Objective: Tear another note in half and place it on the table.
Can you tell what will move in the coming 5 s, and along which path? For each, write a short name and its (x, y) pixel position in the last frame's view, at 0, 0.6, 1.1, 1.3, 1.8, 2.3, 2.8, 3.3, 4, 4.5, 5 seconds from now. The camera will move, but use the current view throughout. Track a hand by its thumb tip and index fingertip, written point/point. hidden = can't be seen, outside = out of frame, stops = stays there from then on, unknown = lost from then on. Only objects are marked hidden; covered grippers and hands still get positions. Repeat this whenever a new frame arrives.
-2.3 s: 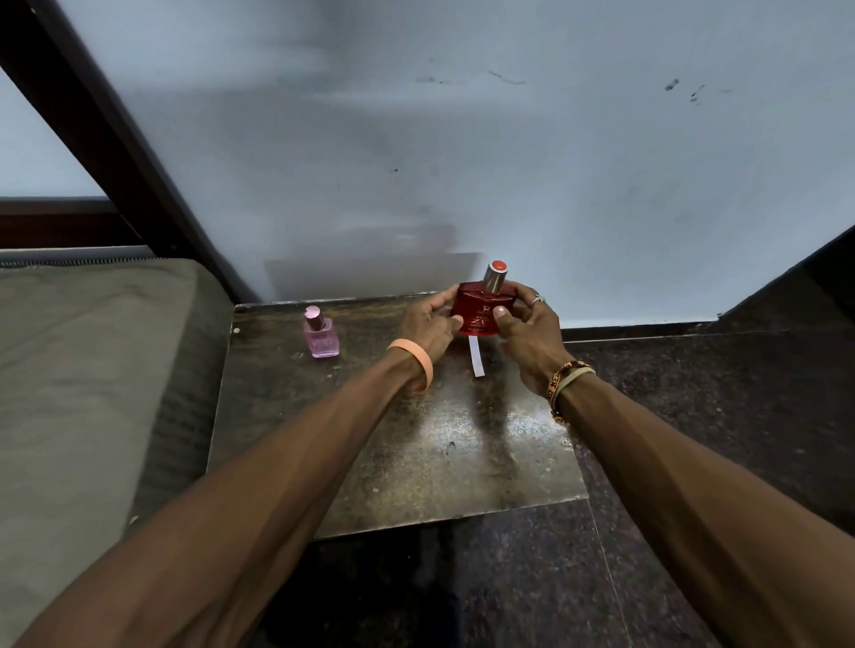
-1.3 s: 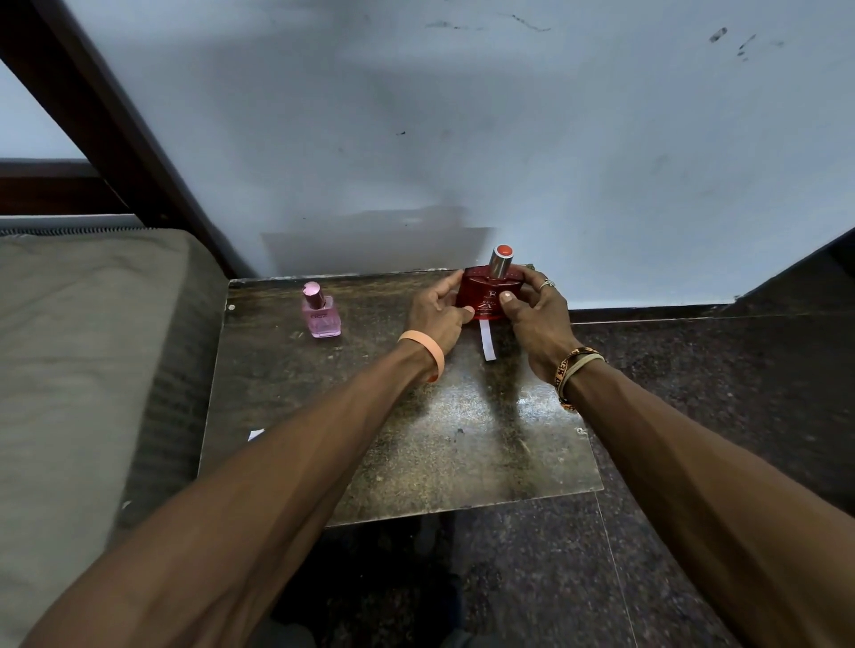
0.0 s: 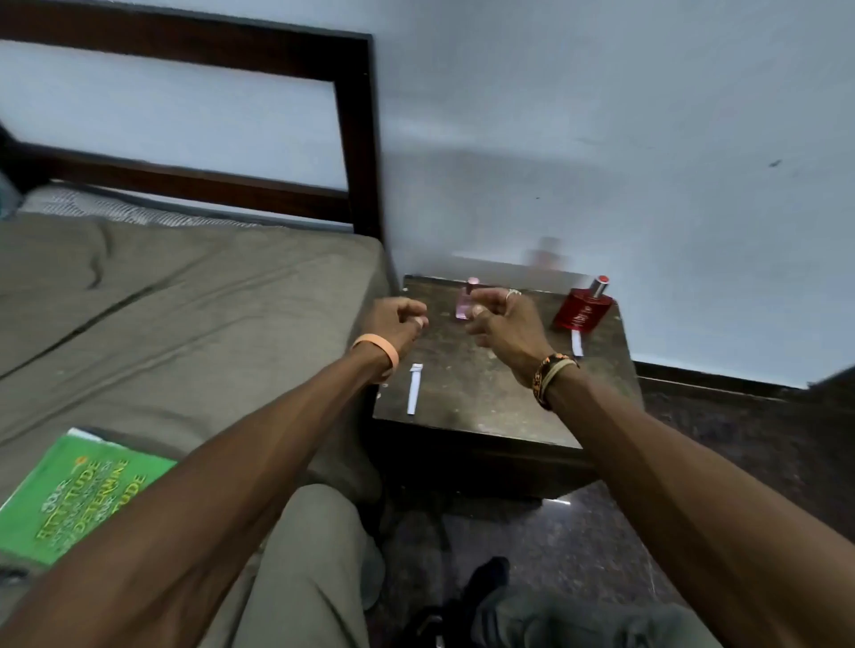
white paper strip: (414, 390) (422, 396) (428, 397) (437, 396) (494, 368) (563, 345) (580, 360) (581, 388) (514, 408) (481, 387) (434, 396)
left hand: (417, 323)/(426, 316) (412, 370)/(419, 362) (422, 368)/(420, 366) (427, 369)/(424, 369) (476, 340)/(475, 341) (548, 339)/(555, 335) (548, 369)/(553, 349) (554, 403)/(559, 387) (507, 410)/(508, 399) (477, 385)/(474, 376) (427, 394)/(430, 394)
right hand: (479, 315)/(472, 302) (434, 386)/(427, 364) (439, 385)/(435, 368) (432, 370)/(436, 361) (486, 353)/(479, 344) (603, 393)/(589, 386) (630, 396)/(631, 389) (565, 416)/(566, 416) (517, 420)/(519, 427) (477, 386)/(476, 389) (431, 387)/(426, 395)

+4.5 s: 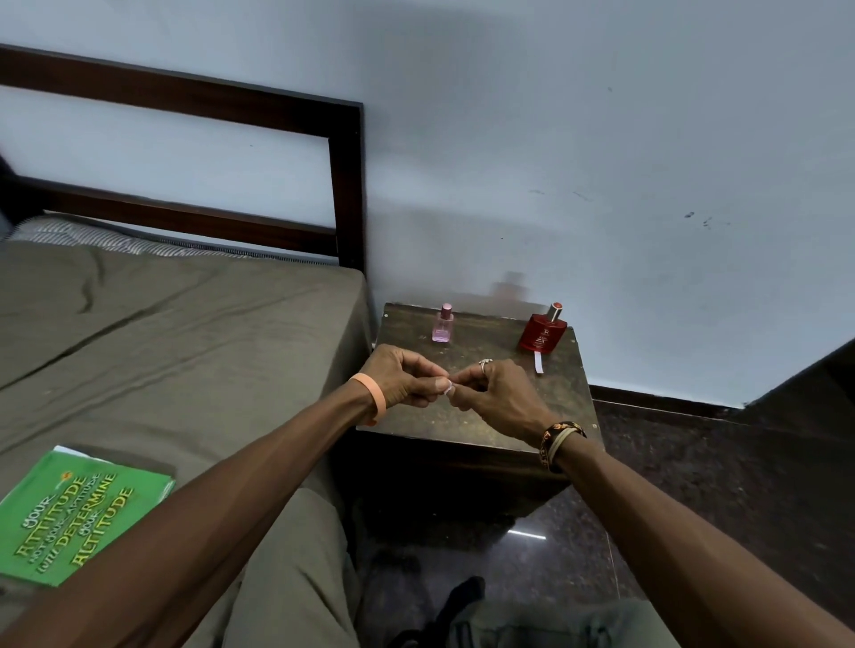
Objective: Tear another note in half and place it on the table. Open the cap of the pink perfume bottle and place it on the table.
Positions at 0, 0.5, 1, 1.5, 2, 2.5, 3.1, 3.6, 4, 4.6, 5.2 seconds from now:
pink perfume bottle: (442, 329) (442, 329) (442, 329) (442, 329) (442, 329) (442, 329) (442, 329) (442, 329) (442, 329) (443, 329) (521, 356)
pink bottle cap: (446, 310) (446, 310) (446, 310) (446, 310) (446, 310) (446, 310) (446, 310) (446, 310) (446, 310) (447, 310) (527, 339)
white paper strip: (450, 390) (407, 402) (426, 397) (458, 408) (504, 399) (501, 399) stops
left hand: (447, 386)/(444, 379) (404, 404)/(406, 403) (393, 399)/(393, 398) (413, 379)/(414, 379) (502, 383)/(500, 384) (499, 387)/(497, 387) (493, 392)/(489, 393) (492, 392)/(486, 386) (469, 364)/(465, 357) (435, 333)/(437, 315) (509, 361)/(521, 345)
right hand: (447, 387)/(446, 390) (407, 395)/(403, 404) (426, 399)/(422, 399) (450, 393)/(446, 390) (503, 409)/(511, 394) (499, 421)/(508, 410) (490, 421)/(500, 414) (488, 421)/(498, 416) (500, 393)/(506, 393) (447, 333)/(450, 309) (522, 355)/(523, 344)

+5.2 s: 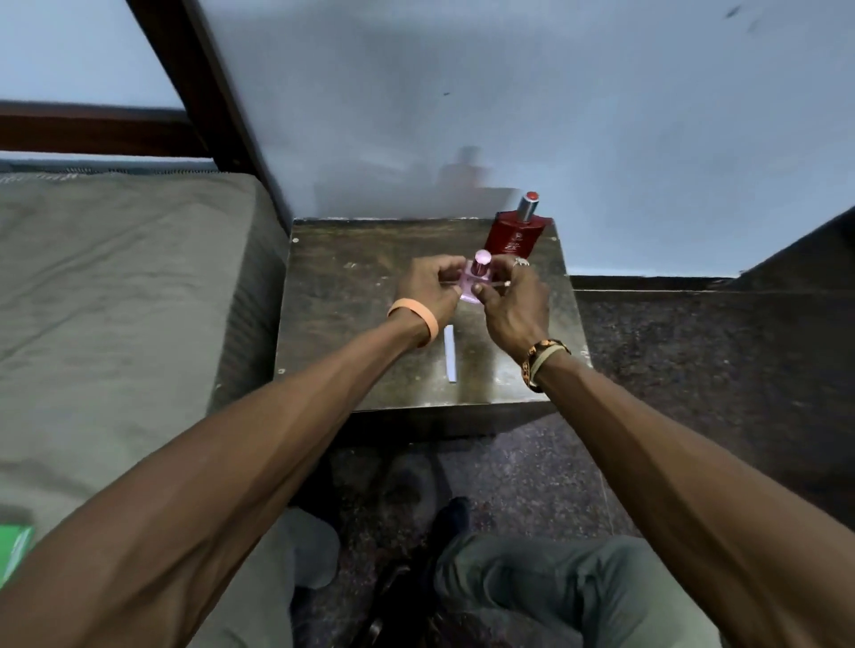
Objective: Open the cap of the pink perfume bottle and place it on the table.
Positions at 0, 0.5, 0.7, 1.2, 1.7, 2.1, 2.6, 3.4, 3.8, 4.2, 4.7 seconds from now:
pink perfume bottle: (476, 285) (528, 354) (525, 353) (534, 354) stops
pink bottle cap: (481, 261) (543, 335) (542, 334) (546, 334) (548, 336) (546, 343) (544, 337) stops
left hand: (460, 295)/(474, 270) (519, 365)/(539, 341) (518, 362)/(534, 334) (538, 341)/(541, 309) (545, 334)/(549, 324) (544, 345)/(560, 333) (550, 352)/(554, 319) (540, 341)/(551, 319) (538, 346)/(545, 319) (542, 350)/(551, 316) (530, 344)/(546, 316)
right hand: (477, 285)/(478, 267) (529, 352)/(534, 341) (527, 352)/(535, 343) (532, 346)/(531, 337) (542, 353)/(538, 360) (545, 355)/(544, 365) (540, 355)/(538, 362) (538, 353)/(535, 360) stops

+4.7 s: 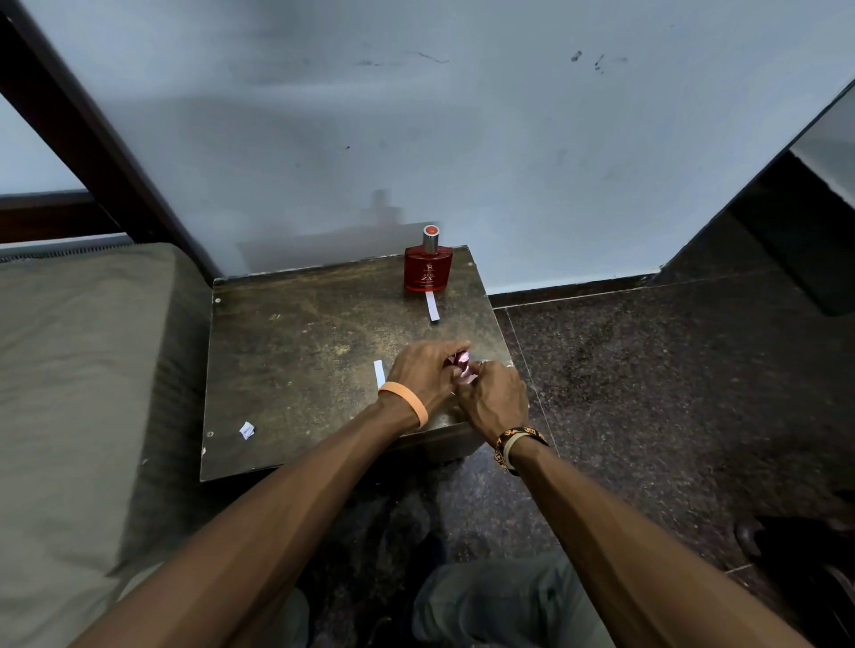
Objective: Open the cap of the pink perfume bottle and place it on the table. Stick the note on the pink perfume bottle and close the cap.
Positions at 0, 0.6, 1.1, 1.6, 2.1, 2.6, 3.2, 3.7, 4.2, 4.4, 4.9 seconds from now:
pink bottle cap: (462, 359) (463, 358) (456, 341) (360, 312) (234, 353) (246, 377) stops
white paper strip: (379, 374) (379, 374) (379, 374) (379, 374) (379, 374) (379, 374) (381, 382) (382, 389) (384, 397) (378, 397) (366, 386)
left hand: (454, 366)/(465, 337) (458, 370)/(465, 335) (452, 355)/(459, 332) (364, 330)/(365, 298) (240, 367)/(237, 342) (248, 392)/(251, 373) (235, 361)/(233, 343) (370, 363)/(374, 366) (376, 363)/(381, 366) (369, 364)/(372, 366) (363, 348)/(362, 348)
right hand: (458, 373)/(464, 384) (461, 369)/(465, 382) (455, 392)/(468, 373) (378, 331)/(356, 305) (252, 372)/(219, 355) (256, 396)/(231, 388) (336, 357)/(335, 354) (384, 372)/(387, 377) (384, 381)/(387, 382) (377, 370)/(391, 358) (360, 363)/(357, 370)

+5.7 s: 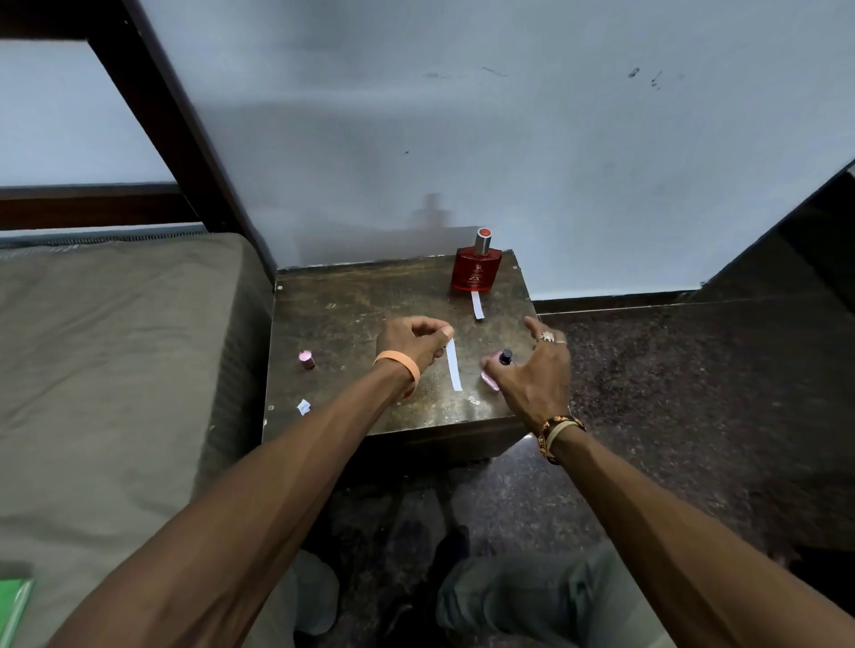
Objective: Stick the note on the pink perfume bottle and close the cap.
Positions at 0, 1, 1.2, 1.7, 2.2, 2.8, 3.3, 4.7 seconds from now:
pink perfume bottle: (496, 373) (519, 337) (536, 370) (636, 473) (556, 410) (470, 356) (459, 385) (479, 416)
white paper strip: (453, 365) (427, 313) (423, 314) (428, 342) (419, 343) (430, 350) (408, 351) (437, 474)
left hand: (450, 332)/(450, 332) (416, 250)/(415, 254) (406, 234)/(406, 240) (413, 223)/(405, 229) (406, 225)/(399, 231) (418, 240)/(410, 235) (400, 242)/(394, 244) (441, 410)/(443, 414)
right hand: (484, 359)/(524, 322) (510, 333)/(526, 291) (519, 391)/(544, 319) outside/(629, 330) (542, 497)/(599, 299) (456, 402)/(446, 270) (448, 435)/(430, 320) (449, 441)/(467, 394)

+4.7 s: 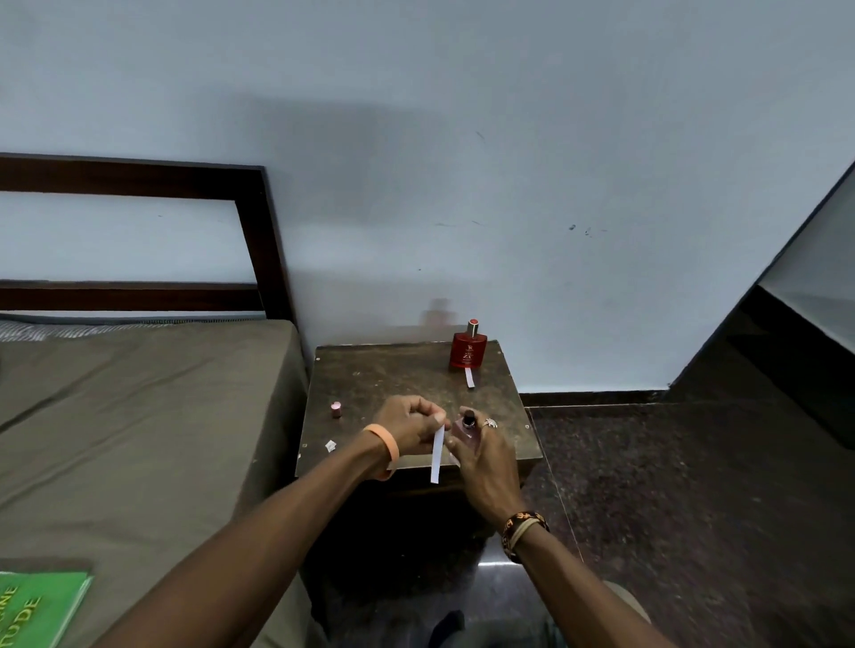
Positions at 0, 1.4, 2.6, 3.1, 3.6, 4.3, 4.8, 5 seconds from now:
pink perfume bottle: (466, 432) (484, 419) stops
pink bottle cap: (335, 409) (335, 409) (339, 405) (443, 366) (493, 392) (489, 400) (488, 398) hidden
white paper strip: (437, 454) (459, 428) (328, 421) (431, 382) (483, 409) (478, 422) (457, 411) (453, 400)
left hand: (440, 419)/(441, 420) (462, 405)/(461, 404) (327, 399)/(326, 397) (432, 357)/(430, 356) (486, 386)/(485, 384) (481, 396)/(480, 395) (466, 390)/(467, 387) (457, 383)/(462, 374)
right hand: (445, 437)/(457, 409) (472, 424)/(492, 396) (342, 413)/(331, 404) (450, 377)/(435, 359) (499, 403)/(482, 384) (488, 405)/(481, 396) (490, 401)/(491, 377) (476, 365)/(477, 361)

